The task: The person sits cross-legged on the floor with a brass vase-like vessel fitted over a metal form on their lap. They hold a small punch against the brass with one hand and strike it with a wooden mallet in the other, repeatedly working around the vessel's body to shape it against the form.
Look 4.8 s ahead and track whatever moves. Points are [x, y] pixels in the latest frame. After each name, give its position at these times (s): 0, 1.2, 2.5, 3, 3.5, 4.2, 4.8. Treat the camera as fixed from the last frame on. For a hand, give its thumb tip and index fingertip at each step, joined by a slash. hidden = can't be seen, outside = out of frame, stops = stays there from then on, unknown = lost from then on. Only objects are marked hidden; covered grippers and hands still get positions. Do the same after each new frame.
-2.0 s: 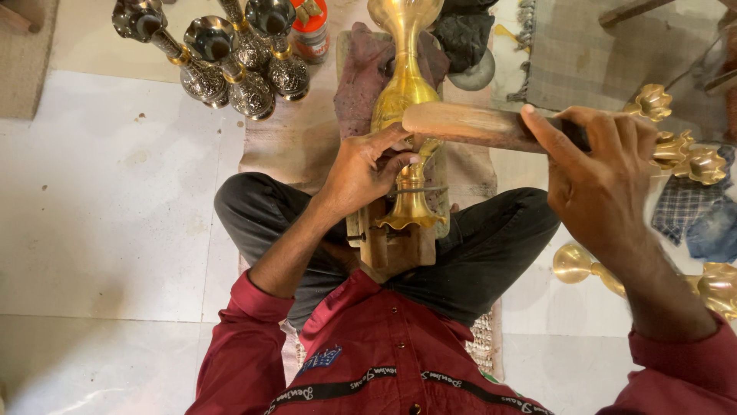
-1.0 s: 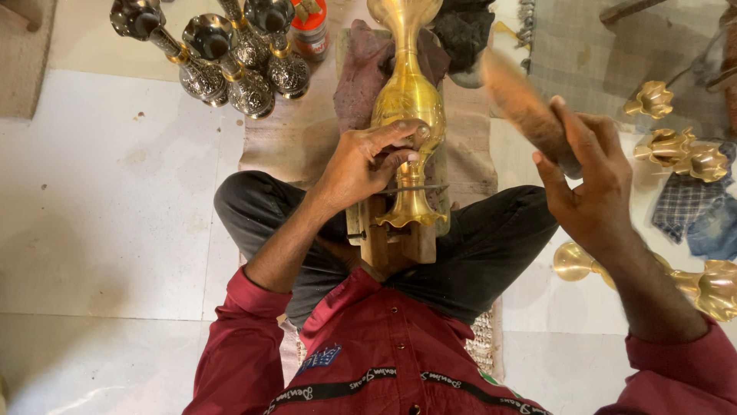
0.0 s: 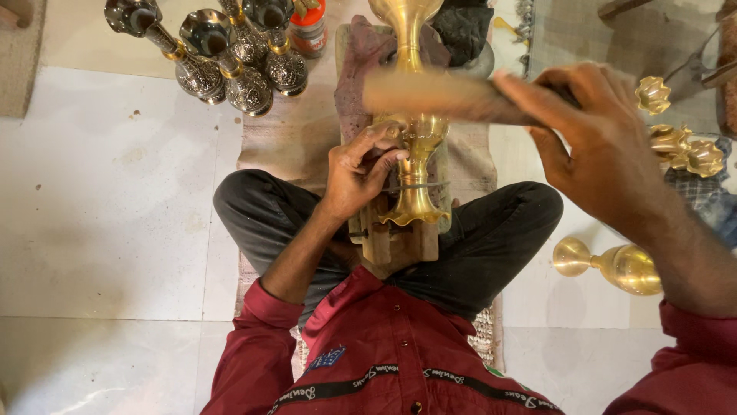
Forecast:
wooden mallet stick: [489, 100] [495, 115] [497, 118] [488, 170] [457, 217] hidden hidden
small punch tool: [393, 135] [389, 141] [399, 136] [326, 176] [339, 223] [376, 232] [341, 216]
left hand: [403, 152]/[399, 119] [403, 150]/[407, 130] [403, 150]/[404, 132] [330, 164]/[318, 143] [342, 202]/[343, 202] [378, 226]/[378, 219] [352, 218]/[351, 207]
right hand: [529, 131]/[506, 81] [535, 121]/[503, 96] [547, 129]/[519, 102] [469, 188]/[492, 165] [457, 197]/[461, 179] [430, 224]/[429, 210] [455, 220]/[452, 199]

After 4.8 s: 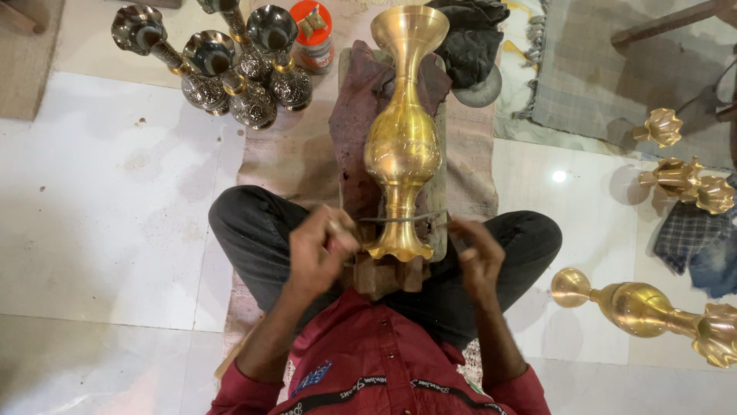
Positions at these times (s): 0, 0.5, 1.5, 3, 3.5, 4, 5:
wooden mallet stick: hidden [451, 228] [453, 211] [505, 187] [529, 171] [497, 180] [494, 183]
small punch tool: [339, 232] [311, 182] [459, 152] [455, 151] [453, 145] [448, 147] [445, 150]
left hand: [349, 234]/[349, 223] [315, 174]/[306, 167] [440, 163]/[470, 142] [436, 166]/[466, 144] [432, 162]/[460, 137] [429, 165]/[461, 140] [429, 167]/[458, 149]
right hand: [454, 241]/[453, 219] [440, 224]/[440, 204] [454, 236]/[473, 200] [490, 214]/[515, 182] [520, 200]/[548, 167] [499, 211]/[513, 169] [501, 214]/[511, 173]

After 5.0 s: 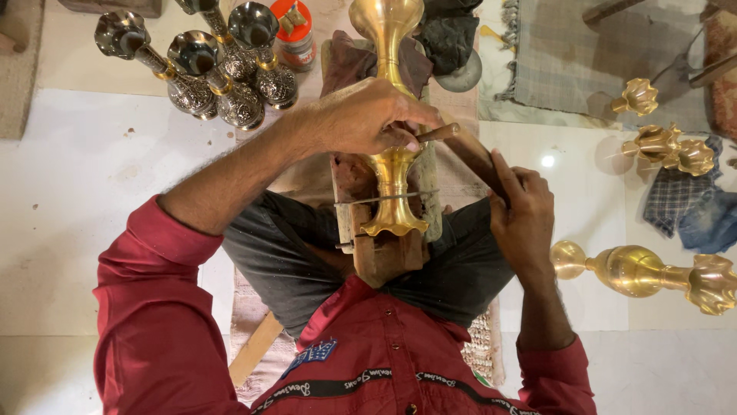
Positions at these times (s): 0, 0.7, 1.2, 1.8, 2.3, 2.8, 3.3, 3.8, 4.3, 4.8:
wooden mallet stick: [484, 165] [585, 146] [517, 147] [555, 152] [491, 152] [506, 151] [492, 141] [479, 142] [496, 119] [502, 127]
small punch tool: [433, 135] [433, 135] [427, 139] [422, 138] [413, 139] [408, 133] [387, 113] [412, 119] [420, 120] [414, 126]
left hand: [419, 153]/[445, 133] [414, 149]/[442, 122] [398, 151]/[438, 129] [410, 154]/[430, 126] [395, 146]/[419, 126] [390, 148]/[411, 130] [387, 128]/[398, 115] [412, 142]/[420, 114] [411, 143]/[424, 105] [412, 146]/[431, 106]
right hand: [494, 195]/[499, 153] [525, 179]/[560, 145] [509, 177]/[533, 138] [521, 175]/[552, 138] [510, 177]/[505, 138] [515, 172]/[531, 138] [504, 180]/[513, 133] [493, 182]/[496, 139] [512, 157]/[518, 113] [526, 155]/[533, 110]

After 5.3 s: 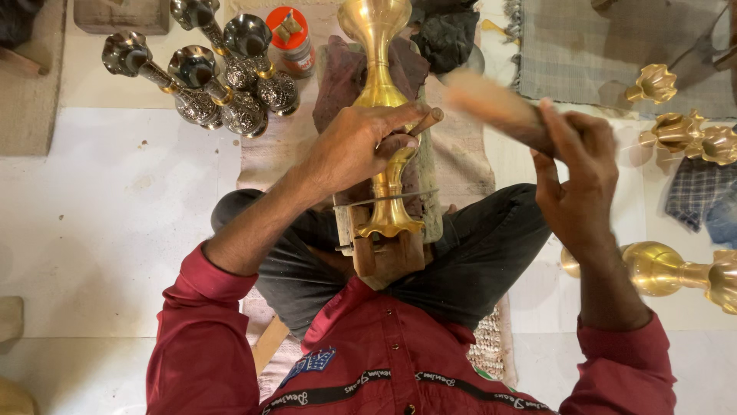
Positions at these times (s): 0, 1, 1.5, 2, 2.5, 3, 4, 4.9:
wooden mallet stick: [514, 119] [535, 131] [486, 147] [502, 113] [507, 115] [555, 105] [488, 141] [515, 106]
small punch tool: [423, 123] [428, 123] [412, 120] [410, 125] [415, 125] [419, 124] [405, 122] [409, 124]
left hand: [413, 144]/[428, 106] [420, 143]/[435, 108] [404, 143]/[418, 107] [403, 147]/[415, 110] [409, 146]/[420, 108] [408, 145]/[420, 109] [398, 141]/[409, 111] [401, 147]/[410, 116]
right hand: [533, 150]/[546, 106] [530, 157]/[554, 122] [507, 174]/[506, 131] [529, 142]/[540, 91] [531, 139]/[538, 98] [535, 146]/[549, 100] [515, 170]/[508, 125] [537, 139]/[535, 93]

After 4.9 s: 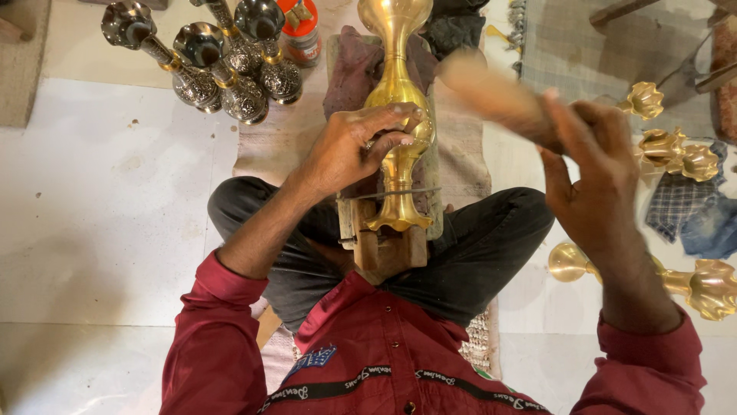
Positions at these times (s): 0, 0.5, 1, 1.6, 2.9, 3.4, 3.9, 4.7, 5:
wooden mallet stick: [521, 111] [508, 122] [526, 123] [512, 130] [513, 111] [497, 119] [501, 122] [496, 126] [483, 138]
small punch tool: [411, 122] [411, 126] [420, 126] [420, 126] [406, 118] [395, 127] [398, 129] [411, 124] [393, 122]
left hand: [402, 144]/[413, 114] [405, 142]/[415, 112] [408, 141]/[424, 108] [410, 140]/[430, 113] [395, 139]/[406, 110] [401, 142]/[412, 113] [400, 141]/[414, 110] [395, 139]/[408, 115] [380, 140]/[394, 110]
right hand: [538, 145]/[542, 100] [546, 145]/[535, 108] [543, 152]/[547, 111] [545, 155]/[543, 125] [533, 141]/[526, 103] [531, 143]/[535, 100] [535, 140]/[530, 106] [530, 161]/[519, 122] [511, 166]/[499, 127]

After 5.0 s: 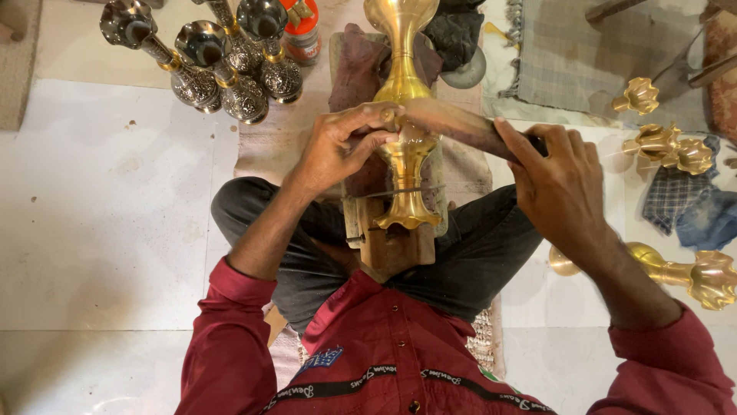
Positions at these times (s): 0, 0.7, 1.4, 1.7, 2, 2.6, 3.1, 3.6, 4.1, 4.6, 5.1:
wooden mallet stick: [484, 135] [481, 111] [470, 107] [473, 97] [468, 113] [480, 98] [476, 109] [477, 113] [460, 91] [453, 99] [465, 104]
small punch tool: [394, 120] [378, 129] [379, 125] [394, 121] [381, 132] [397, 121] [397, 122] [379, 127] [380, 128] [368, 135] [372, 135]
left hand: [380, 138]/[395, 108] [386, 137]/[392, 121] [387, 137]/[393, 120] [385, 139]/[395, 116] [389, 138]/[393, 119] [390, 140]/[397, 117] [387, 134]/[398, 109] [388, 133]/[384, 116] [384, 134]/[383, 108] [386, 132]/[384, 120] [386, 135]/[386, 121]
right hand: [511, 163]/[500, 124] [518, 122]/[487, 98] [512, 127]/[485, 91] [499, 135]/[487, 86] [506, 129]/[492, 86] [511, 128]/[500, 84] [518, 133]/[499, 101] [513, 131]/[495, 100] [509, 116]/[478, 80] [502, 117]/[465, 87] [512, 106]/[470, 83]

